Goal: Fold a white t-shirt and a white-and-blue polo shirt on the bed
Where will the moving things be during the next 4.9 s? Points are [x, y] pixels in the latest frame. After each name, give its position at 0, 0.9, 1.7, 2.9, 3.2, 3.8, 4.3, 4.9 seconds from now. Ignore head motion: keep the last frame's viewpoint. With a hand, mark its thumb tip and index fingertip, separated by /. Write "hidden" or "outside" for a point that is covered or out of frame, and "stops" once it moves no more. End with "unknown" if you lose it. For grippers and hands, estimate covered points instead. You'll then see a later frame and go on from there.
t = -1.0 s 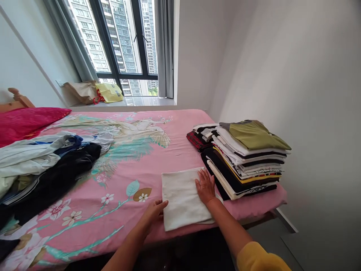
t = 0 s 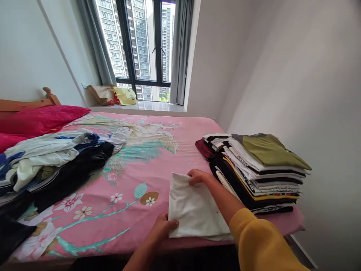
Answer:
white t-shirt: [196, 208] [168, 203] [166, 214] stops
left hand: [177, 222]/[180, 214] [140, 236]/[142, 218] [134, 236]/[133, 242] [143, 197]/[140, 205] [143, 200]/[141, 207] [142, 199]/[141, 207] [141, 188]/[142, 196] [146, 184]/[146, 189]
right hand: [192, 184]/[189, 182] [198, 204]/[197, 203] [192, 222]/[195, 227] [191, 191]/[192, 198] [191, 191]/[192, 195] [192, 190]/[192, 196] [190, 191]/[191, 196] [188, 185]/[190, 190]

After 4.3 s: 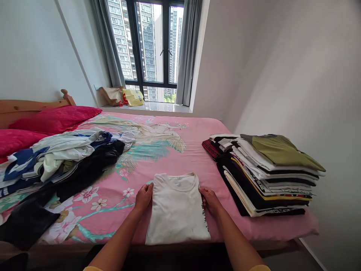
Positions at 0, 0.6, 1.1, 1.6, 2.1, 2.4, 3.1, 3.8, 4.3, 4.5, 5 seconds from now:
left hand: [153, 184]/[153, 191] [157, 180]/[156, 185] [162, 175]/[162, 180] [163, 174]/[162, 180] [161, 181]/[159, 184] [158, 179]/[159, 184] [156, 177]/[158, 183] [165, 190]/[161, 180] [166, 190]/[161, 180] [164, 187]/[161, 179] [167, 188]/[164, 179]
right hand: [199, 188]/[200, 194] [197, 183]/[199, 188] [200, 182]/[202, 188] [200, 183]/[201, 188] [198, 184]/[199, 188] [198, 182]/[199, 187] [196, 180]/[198, 184] [197, 181]/[199, 185] [200, 180]/[199, 183] [199, 177]/[200, 181] [195, 177]/[198, 179]

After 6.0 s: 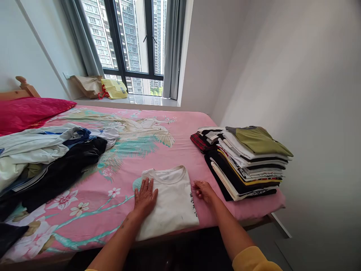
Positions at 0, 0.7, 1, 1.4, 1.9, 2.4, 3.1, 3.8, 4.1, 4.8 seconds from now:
right hand: [193, 181]/[194, 185] [189, 188]/[191, 192] [188, 187]/[191, 191] [190, 185]/[192, 191] [188, 187]/[192, 191] [190, 186]/[194, 192] [190, 196]/[194, 199] [192, 209]/[193, 207] [194, 213]/[194, 211] [197, 220]/[196, 222]

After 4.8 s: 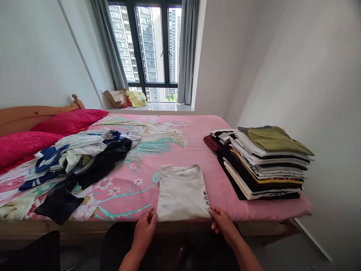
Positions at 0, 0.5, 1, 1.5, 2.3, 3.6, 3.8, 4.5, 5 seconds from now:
left hand: [157, 213]/[156, 209] [159, 212]/[156, 219] [162, 214]/[160, 212] [164, 212]/[161, 216] [163, 210]/[161, 218] [166, 179]/[167, 175] [177, 183]/[177, 175] [198, 163]/[197, 166] [198, 162]/[197, 164]
right hand: [209, 209]/[209, 211] [209, 207]/[207, 209] [210, 210]/[209, 210] [210, 210]/[209, 211] [210, 207]/[210, 211] [206, 184]/[207, 190] unknown

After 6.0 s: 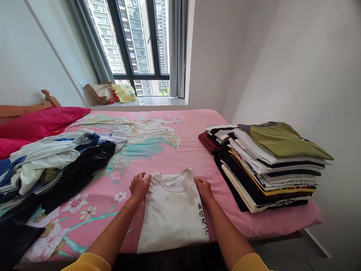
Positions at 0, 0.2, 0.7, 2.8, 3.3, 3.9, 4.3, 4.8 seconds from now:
left hand: [151, 175]/[148, 173] [153, 177]/[152, 179] [151, 178]/[148, 178] [186, 216]/[184, 198] [144, 224]/[141, 209] [140, 243]/[138, 251] [140, 241]/[139, 251] [141, 248]/[138, 255]
right hand: [195, 178]/[194, 181] [195, 179]/[194, 183] [195, 180]/[193, 182] [195, 184]/[195, 188] [195, 186]/[196, 189] [198, 209]/[199, 216] [203, 213]/[204, 223] [201, 225]/[203, 228]

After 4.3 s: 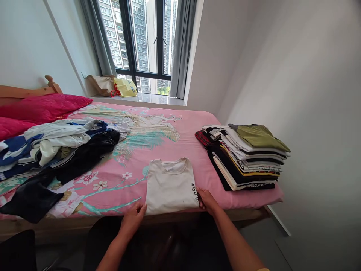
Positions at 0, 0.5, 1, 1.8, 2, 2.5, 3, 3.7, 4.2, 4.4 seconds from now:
left hand: [147, 204]/[145, 212] [148, 206]/[144, 214] [149, 207]/[145, 213] [170, 197]/[175, 188] [168, 203]/[162, 187] [160, 176]/[154, 166] [160, 173]/[158, 164] [160, 169]/[155, 163] [147, 205]/[145, 190] [150, 210]/[143, 198]
right hand: [196, 187]/[196, 195] [194, 195]/[195, 198] [195, 201]/[197, 201] [194, 190]/[192, 183] [181, 197]/[182, 187] [180, 178]/[185, 168] [183, 171]/[185, 163] [176, 169]/[185, 161] [186, 201]/[195, 187] [195, 213]/[200, 200]

